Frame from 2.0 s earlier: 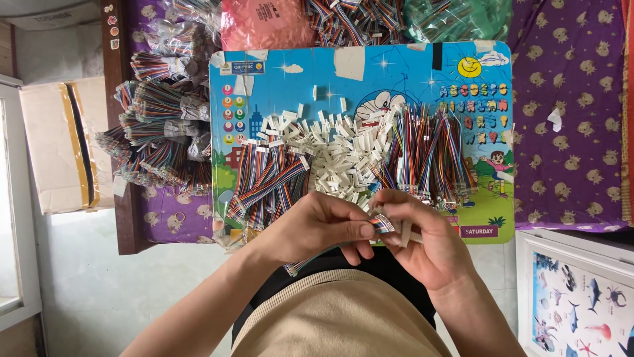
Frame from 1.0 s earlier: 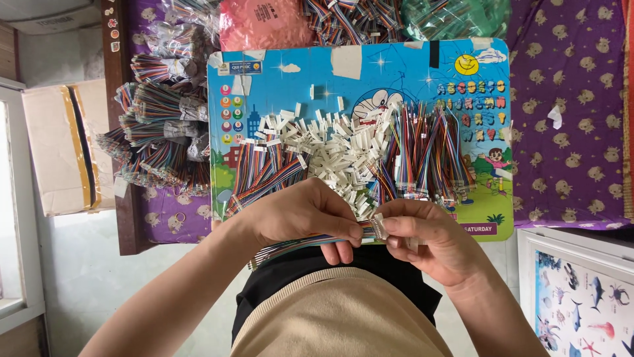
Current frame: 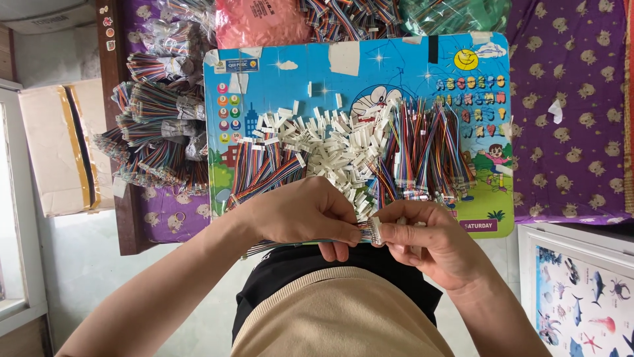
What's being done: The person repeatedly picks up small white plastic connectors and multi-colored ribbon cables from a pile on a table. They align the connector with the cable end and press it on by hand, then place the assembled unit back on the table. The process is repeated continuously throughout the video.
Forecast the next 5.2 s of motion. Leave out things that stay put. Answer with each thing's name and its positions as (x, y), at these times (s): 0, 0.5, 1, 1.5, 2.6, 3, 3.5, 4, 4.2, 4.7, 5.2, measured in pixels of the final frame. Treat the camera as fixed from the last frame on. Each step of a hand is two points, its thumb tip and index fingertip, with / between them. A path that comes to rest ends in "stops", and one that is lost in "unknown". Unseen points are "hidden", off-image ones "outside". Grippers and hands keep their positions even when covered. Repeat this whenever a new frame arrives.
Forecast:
multi-colored ribbon cable: (309, 241) (314, 242) (310, 244) (354, 220) (286, 171) (280, 175) (271, 182) stops
multi-colored ribbon cable: hidden hidden hidden (391, 194) (391, 194) (390, 200) (392, 196) (393, 166) (392, 167) (358, 172) (343, 185)
small white plastic connector: (376, 231) (380, 228) (374, 230) (373, 220) (298, 161) (295, 157) (291, 150) stops
handful of white connectors: (417, 248) (417, 223) (411, 230) (402, 223) hidden hidden hidden hidden hidden hidden hidden
left hand: (358, 241)/(361, 246) (362, 238)/(366, 243) (364, 233)/(359, 251) (360, 224)/(347, 246) (287, 182)/(283, 169) (312, 178)/(310, 164) (355, 219)/(354, 213) (376, 199)/(388, 205) (377, 206)/(387, 213) (367, 169)/(380, 175) (348, 136)/(360, 146)
right hand: (383, 233)/(372, 224) (381, 229)/(375, 220) (377, 233)/(376, 222) (372, 227)/(374, 220) (410, 210)/(410, 219) (399, 225)/(414, 230) (388, 226)/(405, 226) (378, 214)/(380, 233) (373, 218)/(378, 237) (364, 236)/(379, 255) (368, 243)/(351, 250)

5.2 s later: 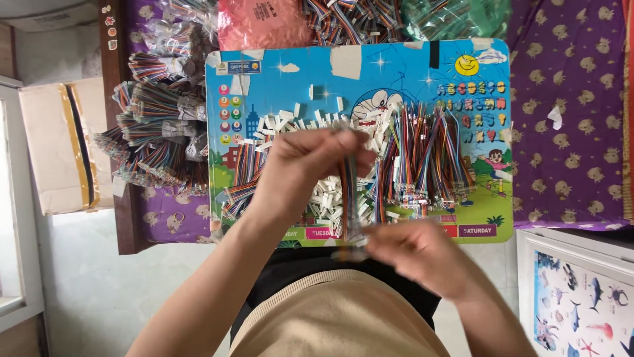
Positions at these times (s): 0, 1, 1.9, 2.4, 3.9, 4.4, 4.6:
multi-colored ribbon cable: (350, 193) (349, 238) (350, 239) (345, 225) (323, 246) stops
small white plastic connector: hidden hidden hidden (403, 205) (385, 240) (385, 243) (384, 238)
handful of white connectors: hidden (418, 228) (409, 233) (415, 223) (422, 258) stops
left hand: (351, 141)/(364, 150) (399, 216)/(394, 228) (388, 207)/(392, 218) (375, 201)/(382, 207) (368, 249)/(363, 260) (367, 253)/(361, 262) (368, 251)/(358, 258)
right hand: (370, 247)/(353, 254) (396, 179)/(391, 200) (399, 183)/(385, 199) (412, 201)/(391, 182) (396, 241)/(381, 230) (392, 244)/(382, 233) (392, 239)/(384, 230)

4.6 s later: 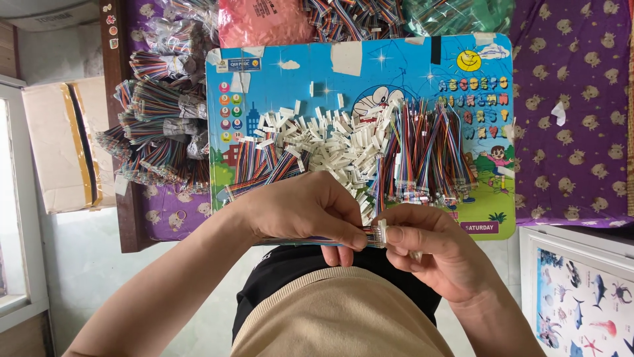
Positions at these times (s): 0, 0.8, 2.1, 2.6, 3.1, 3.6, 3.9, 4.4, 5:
multi-colored ribbon cable: (317, 241) (316, 242) (321, 238) (341, 215) (326, 205) (308, 202) (312, 196) (341, 191) (314, 195)
small white plastic connector: (382, 233) (385, 238) (380, 228) (380, 217) (380, 206) (374, 209) (378, 207) (397, 199) (383, 202)
handful of white connectors: (417, 255) (418, 257) (411, 232) (409, 235) (408, 238) (406, 240) (410, 240) (419, 234) (414, 239)
left hand: (366, 246)/(356, 253) (367, 249)/(358, 258) (362, 233)/(351, 253) (362, 222)/(345, 239) (369, 213)/(362, 197) (368, 214)/(362, 212) (368, 213)/(362, 212) (346, 202)/(347, 199) (371, 206)/(367, 203)
right hand: (390, 235)/(382, 226) (393, 239)/(381, 228) (379, 236)/(378, 224) (383, 224)/(384, 216) (382, 209)/(378, 204) (381, 211)/(373, 206) (385, 211)/(378, 206) (400, 201)/(391, 193) (392, 207)/(382, 202)

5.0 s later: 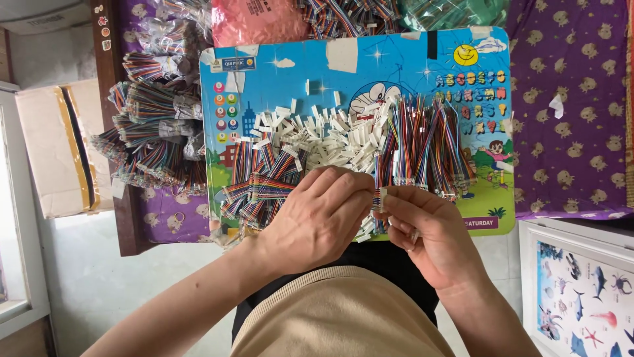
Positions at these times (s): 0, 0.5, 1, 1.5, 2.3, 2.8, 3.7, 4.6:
multi-colored ribbon cable: (312, 193) (328, 203) (313, 208) (251, 179) hidden hidden hidden hidden
multi-colored ribbon cable: hidden hidden (382, 169) (381, 184) (360, 176) (364, 155) (335, 228) (343, 231)
small white plastic connector: (382, 199) (384, 201) (375, 201) (246, 140) hidden hidden hidden hidden
handful of white connectors: (414, 236) (416, 237) (403, 207) hidden hidden hidden (409, 214) (403, 228)
left hand: (370, 204)/(366, 201) (377, 213)/(368, 187) (367, 203)/(359, 211) (272, 153)/(254, 138) (359, 152)/(360, 163) (379, 186)/(383, 196) (395, 199)/(394, 210) (387, 203)/(388, 215)
right hand: (391, 204)/(381, 199) (388, 205)/(381, 194) (375, 207)/(375, 197) (367, 209)/(387, 209) (366, 219)/(367, 243) (365, 209)/(362, 221) (388, 169)/(384, 192) (388, 175)/(371, 186)

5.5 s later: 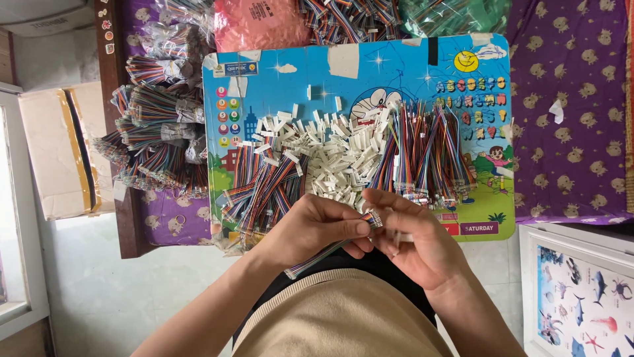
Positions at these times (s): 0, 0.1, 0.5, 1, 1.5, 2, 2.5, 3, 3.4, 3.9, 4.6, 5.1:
multi-colored ribbon cable: (332, 248) (332, 246) (315, 244) (314, 243) (314, 238) (317, 240) (315, 242) (317, 241) (314, 240) (337, 217) (341, 216) (258, 184)
small white plastic connector: (394, 236) (381, 226) (378, 222) (377, 226) (377, 232) (380, 231) (376, 220) (373, 228) (377, 223) (379, 221) (378, 213) (264, 148)
handful of white connectors: (404, 237) (402, 240) (416, 241) (416, 246) (415, 227) (416, 226) (413, 226) (410, 228) (415, 226) (414, 224) (409, 220) hidden
left hand: (371, 231)/(372, 236) (371, 227)/(372, 234) (367, 239)/(366, 244) (367, 241)/(367, 243) (365, 240)/(366, 240) (368, 243)/(371, 242) (367, 232)/(366, 241) (362, 232)/(361, 251) (368, 228)/(368, 244) (367, 224)/(353, 240) (362, 218)/(346, 229) (281, 157)/(282, 159)
right hand: (380, 218)/(367, 197) (377, 222)/(366, 203) (387, 223)/(374, 210) (387, 226)/(374, 216) (381, 232)/(375, 225) (382, 230)/(378, 223) (376, 224)/(374, 218) (370, 227)/(368, 221) (379, 228)/(376, 221) (380, 225)/(377, 215) (379, 219)/(376, 211) (383, 198)/(382, 200)

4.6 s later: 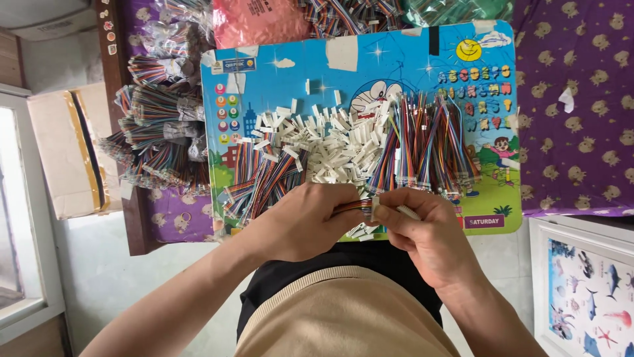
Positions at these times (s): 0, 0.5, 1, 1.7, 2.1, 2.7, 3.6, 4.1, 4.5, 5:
multi-colored ribbon cable: (339, 209) (257, 179) hidden hidden hidden hidden hidden hidden hidden hidden
small white plastic connector: (375, 206) (262, 143) hidden hidden hidden hidden hidden hidden hidden hidden
bundle of ribbon cables with white connectors: (263, 181) (263, 181) (263, 181) (263, 181) (263, 181) (271, 181) (268, 178) (264, 181) (240, 185) (268, 96)
left hand: (359, 211)/(343, 223) (279, 152)/(280, 154) (319, 210)/(300, 177) (305, 218)/(259, 168) (302, 191)/(239, 149) (261, 188)/(261, 182) (259, 178)/(255, 186) (274, 171)/(263, 172) (256, 176)/(261, 168) (278, 79)/(286, 89)
right hand: (378, 213)/(374, 204) (384, 191)/(382, 194) (338, 246)/(342, 196) (345, 235)/(359, 189) (342, 220)/(336, 193) (350, 218)/(343, 196) (294, 185)/(291, 183) (285, 185)/(285, 171) (272, 196)/(256, 174) (344, 181)/(338, 177)

